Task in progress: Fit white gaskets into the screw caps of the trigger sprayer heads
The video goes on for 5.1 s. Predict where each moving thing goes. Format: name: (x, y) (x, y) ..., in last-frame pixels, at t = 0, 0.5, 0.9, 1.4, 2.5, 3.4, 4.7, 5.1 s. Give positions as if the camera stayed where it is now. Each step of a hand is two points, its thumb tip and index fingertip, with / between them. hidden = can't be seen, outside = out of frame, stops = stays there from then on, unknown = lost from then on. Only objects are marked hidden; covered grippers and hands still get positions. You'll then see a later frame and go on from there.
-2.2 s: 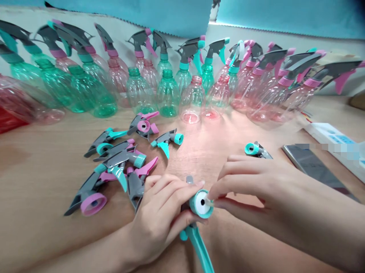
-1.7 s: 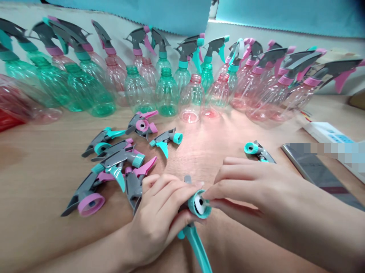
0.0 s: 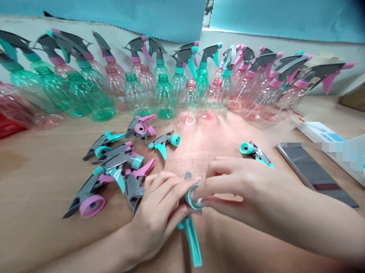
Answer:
gray and teal trigger sprayer head: (189, 210) (192, 209) (216, 202) (239, 166) (244, 165) hidden (262, 165) (262, 165)
gray and teal trigger sprayer head: (164, 140) (164, 140) (164, 140) (164, 140) (169, 143) (185, 207) (175, 207) (176, 203)
white ring gasket: (195, 197) (198, 198) (221, 182) (235, 164) (239, 161) hidden hidden hidden
left hand: (189, 198)/(197, 183) (195, 203)/(189, 192) (191, 198)/(194, 193) (184, 193)/(192, 195) (173, 145)/(178, 140) (185, 201)/(198, 185) (177, 204)/(185, 183) (174, 202)/(183, 185)
right hand: (204, 200)/(199, 208) (196, 219)/(203, 202) (221, 195)/(216, 183) (235, 166)/(231, 162) (232, 166)/(231, 159) (217, 193)/(219, 197) (194, 212)/(196, 200) (194, 204)/(191, 198)

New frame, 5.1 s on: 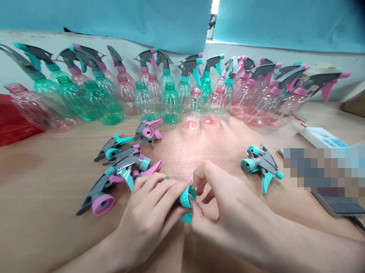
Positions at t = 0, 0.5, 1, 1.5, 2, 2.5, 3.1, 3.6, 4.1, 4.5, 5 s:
gray and teal trigger sprayer head: (184, 202) (185, 202) (175, 194) (175, 196) (180, 200) (180, 201) (180, 201) (179, 203) (182, 206) (181, 204) (180, 209)
white ring gasket: hidden (194, 196) (195, 182) (192, 190) (184, 199) (184, 200) (183, 200) (183, 201) (185, 204) (184, 203) (183, 207)
left hand: (183, 200)/(190, 185) (185, 202)/(191, 186) (180, 196)/(184, 179) (183, 197)/(184, 185) (184, 204)/(186, 190) (183, 206)/(186, 190) (183, 206)/(188, 190) (183, 210)/(190, 195) (187, 213)/(190, 195) (188, 213)/(190, 192) (187, 217)/(190, 197)
right hand: (201, 202)/(199, 196) (208, 201)/(203, 217) (210, 188)/(214, 188) (202, 193)/(196, 193) (199, 194)/(198, 198) (205, 204)/(188, 186) (205, 205)/(188, 168) (206, 208)/(187, 169) (204, 208)/(184, 173) (206, 204)/(185, 179) (200, 206)/(181, 179)

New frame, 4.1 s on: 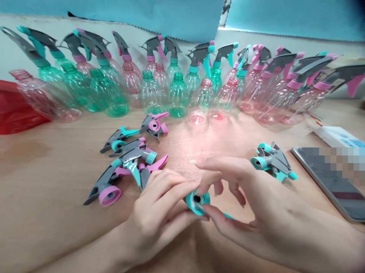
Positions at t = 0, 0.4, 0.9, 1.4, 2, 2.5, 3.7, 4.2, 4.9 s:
gray and teal trigger sprayer head: (196, 202) (194, 201) (194, 205) (192, 202) (191, 205) (212, 176) (244, 155) (247, 154) (254, 149)
gray and teal trigger sprayer head: (133, 157) (133, 157) (133, 157) (133, 157) (133, 157) (133, 157) (137, 163) (144, 153) (204, 211)
white ring gasket: (197, 200) (195, 199) (195, 203) (194, 201) (194, 204) (215, 174) hidden (242, 153) (243, 152)
white ring gasket: hidden hidden hidden hidden hidden hidden hidden (156, 149) (210, 195)
left hand: (196, 209)/(200, 191) (197, 210)/(201, 188) (197, 214)/(200, 193) (195, 209)/(197, 194) (193, 218)/(187, 195) (202, 224)/(192, 188) (140, 160)/(155, 154) (150, 153)/(157, 146) (207, 206)/(215, 191)
right hand: (216, 205)/(197, 167) (219, 201)/(198, 174) (210, 202)/(194, 174) (212, 208)/(196, 198) (193, 220)/(193, 199) (219, 182)/(209, 168) (245, 149)/(232, 157) (237, 155)/(227, 147) (230, 185)/(236, 191)

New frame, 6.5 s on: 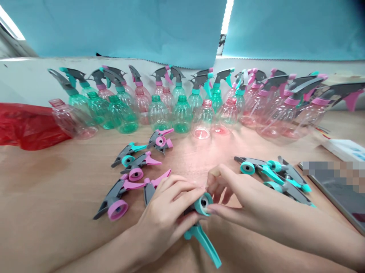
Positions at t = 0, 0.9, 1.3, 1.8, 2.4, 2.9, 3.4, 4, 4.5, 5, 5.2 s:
white ring gasket: (204, 203) (202, 200) (207, 205) (208, 206) (205, 204) (209, 209) hidden hidden hidden hidden (206, 201)
left hand: (197, 209)/(207, 194) (196, 203)/(205, 190) (203, 209)/(210, 193) (205, 211)/(211, 194) (200, 206)/(206, 194) (204, 211)/(211, 203) (204, 207)/(210, 199) (199, 203)/(207, 198) (202, 204)/(209, 199) (201, 206)/(209, 197) (197, 202)/(206, 192)
right hand: (211, 206)/(212, 197) (206, 208)/(198, 179) (204, 217)/(196, 177) (209, 219)/(200, 188) (208, 214)/(202, 185) (207, 220)/(203, 198) (208, 223)/(204, 197) (207, 215)/(201, 196) (210, 217)/(205, 196) (209, 213)/(205, 195) (206, 208)/(206, 193)

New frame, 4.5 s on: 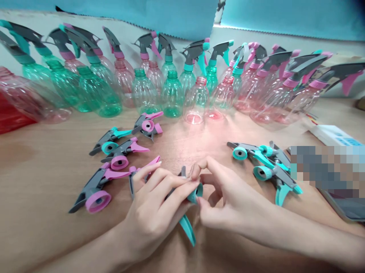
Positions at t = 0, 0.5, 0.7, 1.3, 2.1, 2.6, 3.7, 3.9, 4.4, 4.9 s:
gray and teal trigger sprayer head: (188, 202) (189, 202) (186, 199) (186, 197) (193, 210) (189, 205) (195, 219) (196, 212) (191, 206) (192, 209)
white ring gasket: hidden hidden (195, 189) (194, 190) (202, 205) hidden hidden (208, 210) (211, 165) (196, 188)
left hand: (191, 193)/(199, 187) (190, 194)/(199, 185) (185, 190)/(195, 180) (184, 190)/(199, 178) (192, 204)/(197, 212) (190, 197)/(197, 198) (206, 217)/(202, 216) (197, 207)/(204, 205) (192, 203)/(204, 195) (191, 205)/(200, 207)
right hand: (199, 205)/(194, 185) (198, 201)/(194, 183) (195, 197)/(195, 181) (209, 188)/(203, 196) (212, 213)/(203, 209) (210, 202)/(200, 201) (209, 207)/(204, 221) (227, 200)/(216, 212) (221, 174)/(220, 170) (223, 198)/(197, 205)

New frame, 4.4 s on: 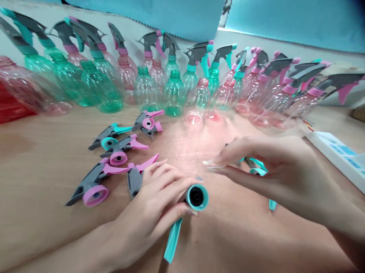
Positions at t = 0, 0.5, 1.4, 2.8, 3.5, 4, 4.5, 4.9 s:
gray and teal trigger sprayer head: (188, 203) (189, 206) (186, 202) (188, 211) (184, 202) (192, 212) (221, 167) (258, 169)
white ring gasket: (210, 164) (194, 185) (197, 197) (198, 204) (195, 192) (202, 207) (232, 162) hidden
left hand: (189, 201)/(201, 193) (187, 202)/(197, 205) (189, 198)/(200, 191) (188, 207)/(198, 197) (186, 198)/(195, 184) (200, 207)/(205, 199) (229, 170)/(232, 159) (260, 170)/(274, 169)
right hand: (219, 173)/(218, 169) (219, 196)/(194, 201) (212, 197)/(205, 199) (215, 210)/(195, 208) (214, 198)/(210, 207) (215, 204)/(210, 215) (294, 160)/(277, 155) (307, 139)/(293, 129)

